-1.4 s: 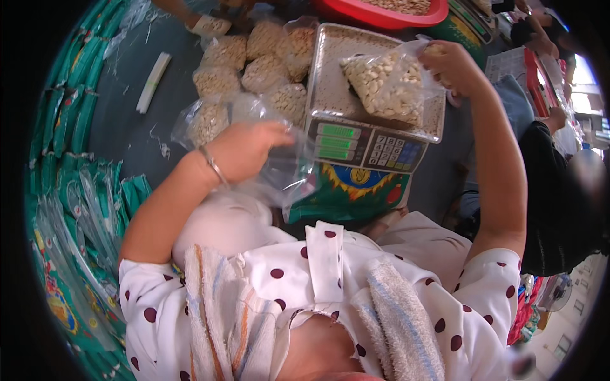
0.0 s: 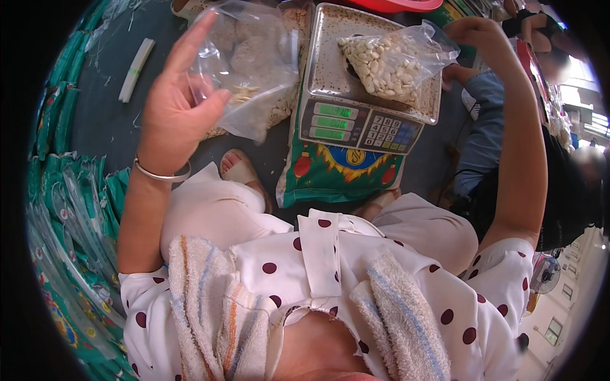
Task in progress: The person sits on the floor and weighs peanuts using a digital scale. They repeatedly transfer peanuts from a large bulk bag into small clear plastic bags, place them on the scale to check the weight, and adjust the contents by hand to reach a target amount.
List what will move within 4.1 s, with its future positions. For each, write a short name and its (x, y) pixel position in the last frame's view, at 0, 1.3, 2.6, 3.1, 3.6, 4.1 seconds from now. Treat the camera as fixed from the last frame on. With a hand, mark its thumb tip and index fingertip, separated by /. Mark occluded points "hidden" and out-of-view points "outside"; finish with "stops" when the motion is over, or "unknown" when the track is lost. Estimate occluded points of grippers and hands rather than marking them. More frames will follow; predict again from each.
clear plastic bag with a few seeds: (246, 74) (242, 82) (255, 89) (243, 89) (253, 86) (250, 88)
left hand: (224, 93)/(213, 19) (230, 105)/(229, 34) (234, 107)/(238, 37) (228, 111)/(231, 44) (230, 109)/(236, 41) (230, 110)/(238, 45)
right hand: (461, 36)/(453, 32) (391, 20)/(373, 21) (459, 34)/(453, 32) (453, 29)/(448, 28) (423, 30)/(421, 29) (438, 29)/(432, 27)

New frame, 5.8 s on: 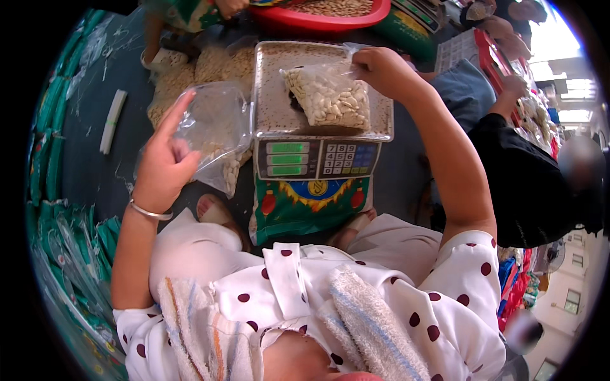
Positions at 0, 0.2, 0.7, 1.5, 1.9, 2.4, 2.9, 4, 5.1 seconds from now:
clear plastic bag with a few seeds: (215, 131) (209, 128) (182, 124) (206, 213) (213, 210) (221, 192) stops
clear bag filled with pale seeds: (329, 95) (397, 89) (414, 120) (402, 118) (390, 115) hidden hidden hidden hidden
clear bag filled with pale seeds: (239, 140) (239, 140) (239, 140) (238, 134) (230, 137) (208, 138) (244, 60) (305, 81) (286, 89)
left hand: (190, 154)/(190, 94) (179, 151)/(174, 95) (157, 133)/(150, 85) (209, 185)/(215, 183) (222, 180)/(229, 171) (205, 166)/(203, 141) (203, 81)/(219, 72) (285, 47)/(301, 35) (212, 192)/(210, 183)
right hand: (362, 73)/(363, 65) (437, 78)/(442, 69) (437, 114)/(437, 108) (240, 105)/(243, 104) (238, 107)/(239, 107) (196, 106)/(203, 107) outside (337, 69)/(328, 68) (327, 82)/(295, 51)

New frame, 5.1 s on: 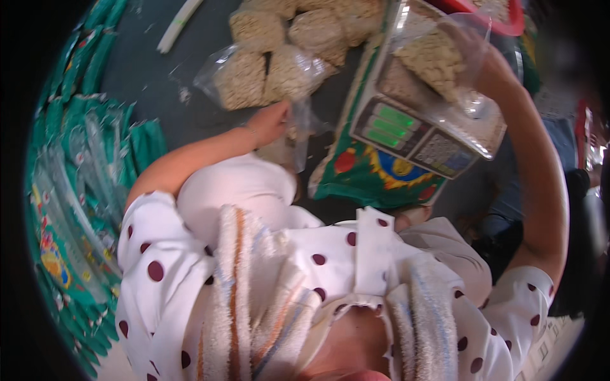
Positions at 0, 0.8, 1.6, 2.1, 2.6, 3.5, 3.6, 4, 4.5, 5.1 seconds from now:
clear plastic bag with a few seeds: (295, 131) (334, 83) (345, 70) (353, 85) (326, 71) (324, 77) (325, 81) (331, 80) (306, 81) (320, 92)
left hand: (285, 125)/(286, 114) (302, 89)/(334, 61) (327, 106)/(344, 44) (318, 100)/(331, 44) (298, 85)/(313, 28) (302, 95)/(316, 39) (304, 101)/(318, 46) (301, 102)/(311, 46) (288, 88)/(296, 36) (303, 99)/(313, 46)
right hand: (462, 75)/(446, 27) (538, 78)/(531, 64) (334, 61)/(329, 55) (543, 65)/(532, 49) (454, 73)/(451, 32) (522, 85)/(509, 75) (473, 74)/(457, 67) (357, 68)/(352, 49) (417, 112)/(411, 99) (434, 64)/(426, 40)

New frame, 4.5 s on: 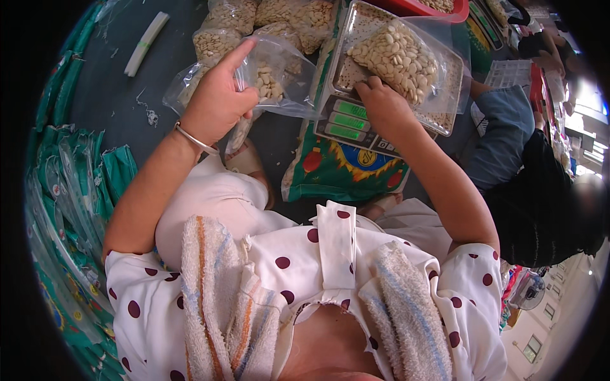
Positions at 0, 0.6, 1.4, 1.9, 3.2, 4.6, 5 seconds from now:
clear plastic bag with a few seeds: (269, 84) (282, 93) (292, 86) (293, 85) (286, 93) (288, 85) (285, 88)
left hand: (254, 92)/(256, 46) (267, 100)/(272, 53) (271, 97)/(279, 53) (269, 97)/(276, 54) (266, 103)/(274, 54) (267, 99)/(277, 53) (263, 98)/(275, 50)
right hand: (372, 103)/(365, 92) (379, 52)/(370, 33) (396, 58)/(400, 22) (430, 43)/(426, 39) (382, 51)/(368, 46) (408, 51)/(402, 43) (427, 40)/(422, 36)

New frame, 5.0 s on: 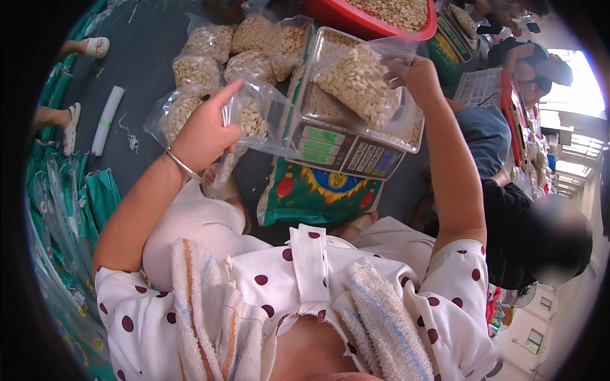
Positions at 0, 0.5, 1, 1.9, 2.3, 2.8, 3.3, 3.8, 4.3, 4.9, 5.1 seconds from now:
left hand: (234, 130)/(244, 83) (233, 130)/(242, 83) (238, 132)/(247, 84) (236, 132)/(245, 86) (230, 132)/(243, 84) (234, 133)/(241, 84) (234, 132)/(243, 86) (228, 136)/(238, 90) (232, 130)/(238, 87) (228, 129)/(233, 88) (223, 135)/(229, 99)
right hand: (389, 62)/(385, 59) (453, 93)/(443, 84) (329, 99)/(319, 83) (364, 75)/(367, 68) (415, 68)/(411, 63) (394, 97)/(382, 81) (326, 100)/(314, 80) (480, 80)/(481, 70) (446, 75)/(444, 63) (473, 94)/(471, 84) (469, 99)/(467, 90)

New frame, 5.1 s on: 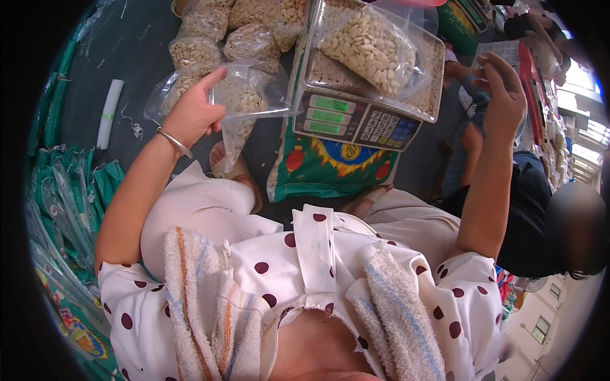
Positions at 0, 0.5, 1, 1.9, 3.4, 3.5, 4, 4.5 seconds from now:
clear plastic bag with a few seeds: (246, 100) (251, 104) (247, 139) (243, 105) (253, 126) (252, 134) (237, 112) (257, 115)
left hand: (221, 110)/(226, 72) (223, 129)/(239, 80) (223, 154)/(245, 110) (214, 125)/(230, 78) (227, 144)/(247, 101) (225, 144)/(243, 102) (215, 133)/(229, 89) (224, 127)/(239, 83)
right hand: (490, 65)/(488, 55) (241, 127)/(235, 122) (248, 156)/(245, 149) (433, 15)/(429, 4) (247, 137)/(245, 133) (247, 139)/(245, 136) (388, 61)/(382, 45) (407, 16)/(406, 1)

